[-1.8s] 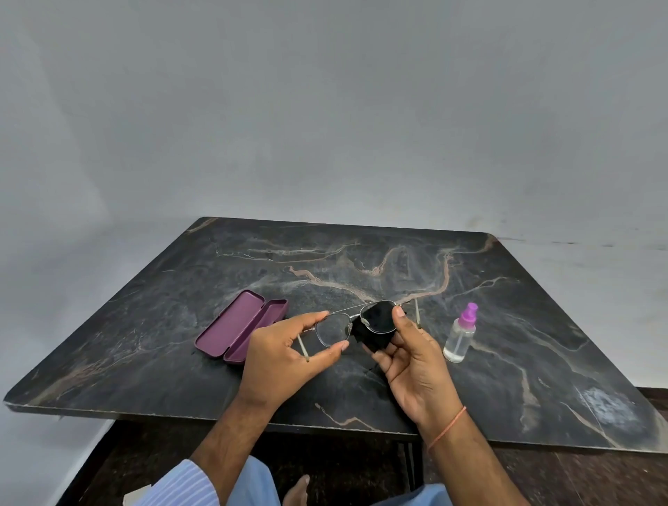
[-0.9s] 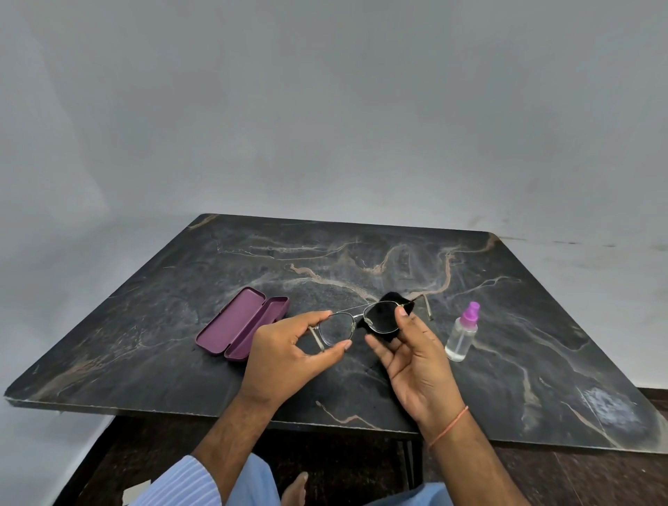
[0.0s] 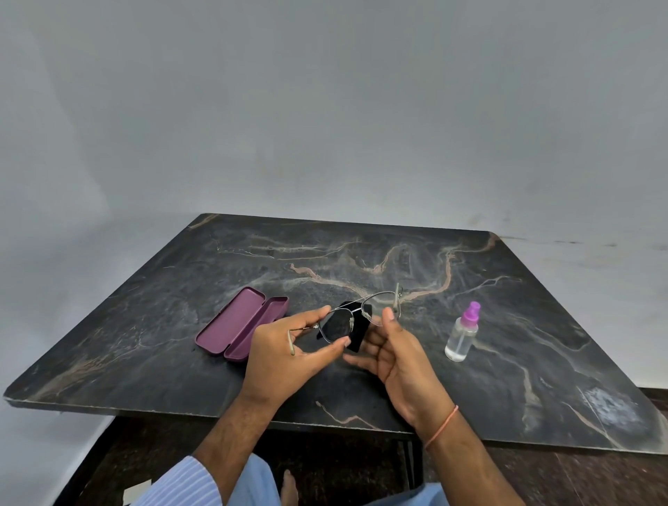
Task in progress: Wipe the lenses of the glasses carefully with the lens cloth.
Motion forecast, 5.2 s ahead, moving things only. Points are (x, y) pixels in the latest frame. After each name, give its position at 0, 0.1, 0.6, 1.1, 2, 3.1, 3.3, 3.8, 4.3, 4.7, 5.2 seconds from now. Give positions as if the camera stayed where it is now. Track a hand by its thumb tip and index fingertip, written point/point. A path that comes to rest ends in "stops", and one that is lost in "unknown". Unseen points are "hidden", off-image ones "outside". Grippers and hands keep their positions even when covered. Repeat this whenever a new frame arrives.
metal-framed glasses: (357, 314) (357, 312) (362, 315) (360, 313) (355, 309) (355, 316) (354, 315) (355, 314) (355, 314) (354, 310) (339, 313)
black lens cloth: (349, 323) (340, 330) (341, 328) (343, 325) (350, 336) (385, 324) (371, 326) (372, 329) (376, 330) (380, 335) (371, 312)
right hand: (380, 305)/(346, 313) (372, 308)/(338, 320) (370, 313)/(342, 323) (357, 326)/(345, 322) (349, 343)/(347, 329) (393, 313)/(384, 310) (392, 311)/(372, 312) (392, 310)/(371, 312) (391, 311)/(372, 314) (384, 314)/(374, 313) (380, 317)/(375, 304)

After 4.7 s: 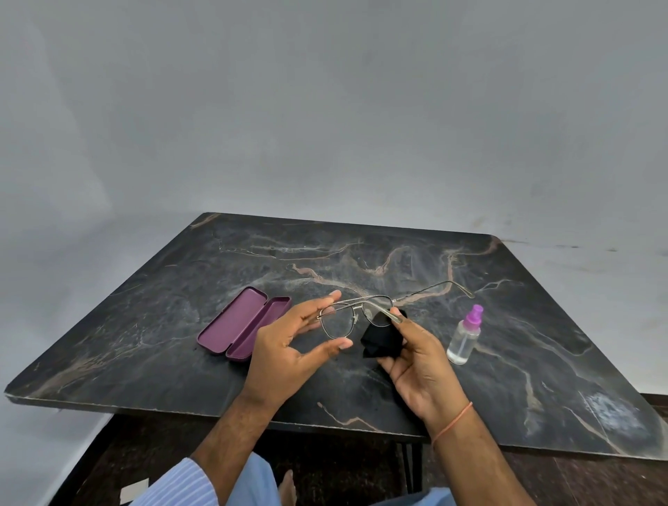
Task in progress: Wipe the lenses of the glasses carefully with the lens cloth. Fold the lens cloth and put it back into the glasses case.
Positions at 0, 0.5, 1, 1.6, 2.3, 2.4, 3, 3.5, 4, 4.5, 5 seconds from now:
metal-framed glasses: (358, 311) (342, 313) (342, 317) (346, 321) (357, 333) (363, 342) (369, 350) (335, 334) stops
black lens cloth: (383, 336) (374, 313) (344, 325) (357, 337) (421, 365) (429, 366) (430, 372) (385, 385) (314, 373) (277, 355) (276, 370)
left hand: (345, 338)/(328, 293) (347, 338)/(329, 300) (343, 344)/(332, 304) (344, 350)/(335, 308) (354, 351)/(350, 320) (360, 357)/(358, 329) (362, 365)/(363, 338) (396, 409)/(385, 340) (270, 365)/(292, 361) (250, 376)/(253, 341) (230, 390)/(256, 354)
right hand: (388, 315)/(378, 314) (383, 318)/(379, 306) (349, 340)/(339, 324) (357, 339)/(345, 339) (433, 357)/(419, 357) (441, 357)/(428, 356) (442, 363)/(431, 357) (391, 366)/(376, 383) (323, 354)/(326, 363) (300, 342)/(289, 320) (324, 354)/(314, 351)

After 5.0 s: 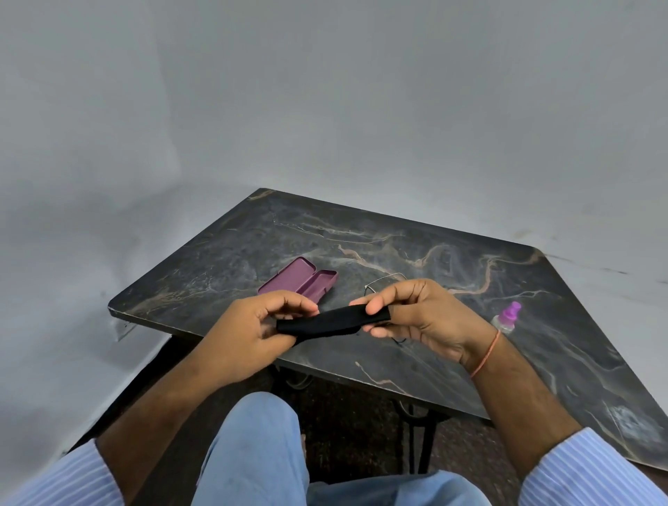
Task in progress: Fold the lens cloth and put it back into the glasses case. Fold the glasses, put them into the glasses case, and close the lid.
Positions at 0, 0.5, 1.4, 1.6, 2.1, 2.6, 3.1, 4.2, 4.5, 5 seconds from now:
metal-framed glasses: (376, 293) (376, 293) (376, 293) (376, 293) (376, 293) (376, 293) (376, 293) (399, 317) (401, 311) (384, 324)
black lens cloth: (332, 322) (342, 324) (308, 266) (303, 269) (294, 281) (286, 283) (299, 283) stops
purple glasses case: (300, 282) (300, 282) (300, 282) (300, 282) (299, 282) (289, 281) (293, 278) (335, 267) stops
left hand: (287, 334)/(316, 306) (286, 335)/(306, 323) (288, 289)/(289, 284) (286, 293)/(288, 289) (274, 300)/(281, 292) (270, 297)/(274, 285) (268, 302)/(270, 284) (406, 323)/(399, 300) (389, 317)/(387, 312) (354, 294)/(355, 291)
right hand: (374, 316)/(367, 311) (380, 319)/(369, 315) (338, 262)/(331, 245) (332, 268)/(325, 253) (325, 287)/(323, 275) (321, 291)/(323, 291) (364, 255)/(360, 258) (408, 308)/(406, 314) (390, 298)/(386, 307) (384, 347)/(379, 339)

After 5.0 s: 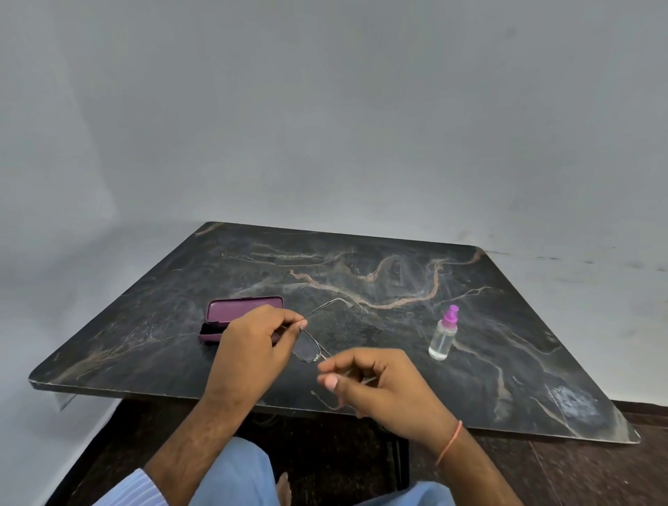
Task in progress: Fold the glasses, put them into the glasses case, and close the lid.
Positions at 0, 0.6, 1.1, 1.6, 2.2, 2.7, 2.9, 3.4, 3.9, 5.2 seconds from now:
metal-framed glasses: (319, 355) (329, 331) (330, 336) (332, 344) (332, 340) (341, 341) (340, 346) (343, 344) (331, 331) (239, 295)
left hand: (298, 325)/(299, 321) (283, 311)/(284, 303) (288, 315)/(287, 303) (291, 321)/(296, 307) (288, 317)/(291, 301) (303, 342)/(321, 329) (309, 342)/(328, 331) (306, 332)/(326, 314) (326, 359)/(334, 311) (214, 337)/(193, 291)
right hand: (329, 375)/(324, 368) (383, 335)/(384, 313) (374, 341)/(360, 314) (370, 346)/(346, 328) (361, 362)/(364, 329) (368, 356)/(385, 299) (366, 359)/(368, 320) (372, 352)/(372, 327) (348, 340)/(360, 291) (262, 299)/(257, 285)

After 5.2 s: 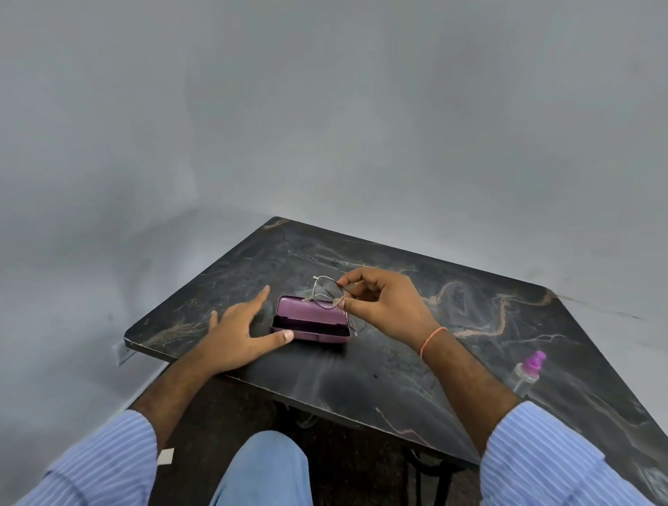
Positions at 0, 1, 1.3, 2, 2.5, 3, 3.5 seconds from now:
metal-framed glasses: (330, 296) (302, 325) (303, 325) hidden hidden hidden hidden
purple glasses case: (312, 319) (312, 319) (299, 314) (342, 336) (426, 370) stops
left hand: (293, 331)/(270, 282) (297, 343)/(286, 279) (296, 346)/(288, 281) (319, 351)/(324, 304) (392, 371)/(405, 351) (393, 375)/(406, 354) (390, 373)/(400, 351)
right hand: (342, 303)/(340, 288) (310, 323)/(303, 311) (309, 323)/(304, 303) (363, 358)/(364, 333) (439, 388)/(442, 374) (445, 389)/(448, 386) (442, 384)/(442, 357)

